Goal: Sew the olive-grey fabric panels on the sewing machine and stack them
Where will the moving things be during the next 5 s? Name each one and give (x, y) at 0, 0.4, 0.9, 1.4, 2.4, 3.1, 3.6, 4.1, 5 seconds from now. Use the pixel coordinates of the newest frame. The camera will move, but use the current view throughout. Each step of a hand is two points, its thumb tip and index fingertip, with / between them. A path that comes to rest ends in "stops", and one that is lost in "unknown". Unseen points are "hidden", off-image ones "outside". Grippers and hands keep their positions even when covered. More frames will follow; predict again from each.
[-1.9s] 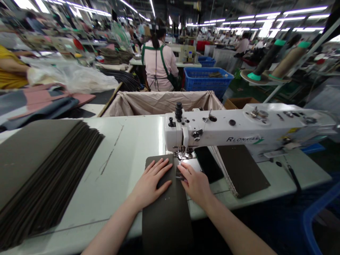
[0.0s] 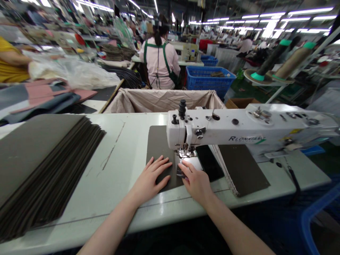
olive-grey fabric panel: (161, 152) (161, 143) (160, 134) (159, 133) (159, 132) (149, 154) (152, 191) (149, 197) (154, 192)
small thread snips: (181, 176) (181, 176) hidden hidden hidden hidden hidden (219, 224) (213, 221)
left hand: (168, 177)/(173, 164) (169, 177)/(173, 165) (169, 176)/(172, 162) (169, 175)/(172, 161) (168, 174)/(169, 157) (148, 171)/(147, 160) (133, 207)/(148, 199) (206, 219)/(208, 219) (156, 193)/(151, 173)
right hand: (184, 177)/(180, 165) (185, 177)/(180, 165) (186, 177)/(180, 164) (185, 177)/(179, 164) (185, 177)/(180, 165) (188, 181)/(182, 170) (221, 221)/(213, 216) (219, 227)/(219, 227) (212, 223)/(209, 204)

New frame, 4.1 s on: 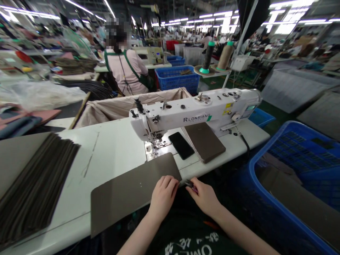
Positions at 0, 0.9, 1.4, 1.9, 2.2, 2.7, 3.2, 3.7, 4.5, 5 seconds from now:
olive-grey fabric panel: (136, 190) (141, 185) (62, 192) outside outside outside stops
olive-grey fabric panel: (205, 140) (205, 140) (205, 140) (205, 140) (206, 142) (202, 142) (147, 207) (146, 186) stops
small thread snips: (190, 186) (184, 184) (194, 176) (211, 166) (212, 164) (211, 168) (179, 163) (157, 160) stops
left hand: (178, 185)/(180, 184) (137, 180)/(130, 167) outside outside outside (34, 174)/(37, 167) (155, 192)/(157, 174) (148, 164)/(150, 152) stops
right hand: (189, 188)/(191, 188) (184, 186)/(180, 175) (190, 178)/(188, 167) (206, 167)/(202, 156) (209, 165)/(204, 154) (214, 171)/(203, 163) (149, 203)/(145, 200) (159, 160)/(153, 152) stops

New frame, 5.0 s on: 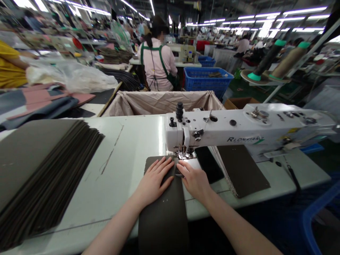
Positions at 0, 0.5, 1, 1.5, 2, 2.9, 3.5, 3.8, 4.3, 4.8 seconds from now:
olive-grey fabric panel: (163, 200) (164, 190) (163, 178) (162, 166) (161, 153) (158, 136) (158, 136) (157, 136) (157, 136) (133, 193)
small thread snips: (179, 175) (180, 175) (180, 175) (180, 175) (180, 175) hidden hidden hidden hidden (235, 215)
left hand: (172, 178)/(175, 163) (169, 175)/(173, 166) (168, 174)/(173, 166) (168, 173)/(173, 166) (167, 173)/(173, 166) (167, 172)/(172, 160) (168, 172)/(172, 158) (167, 171)/(169, 155) (168, 171)/(167, 155) (130, 200)/(131, 182)
right hand: (183, 176)/(177, 165) (184, 176)/(178, 165) (185, 176)/(178, 165) (185, 176)/(177, 165) (185, 176)/(178, 165) (186, 177)/(178, 165) (185, 176)/(178, 165) (186, 177)/(178, 165) (185, 177)/(178, 166) (240, 219)/(228, 210)

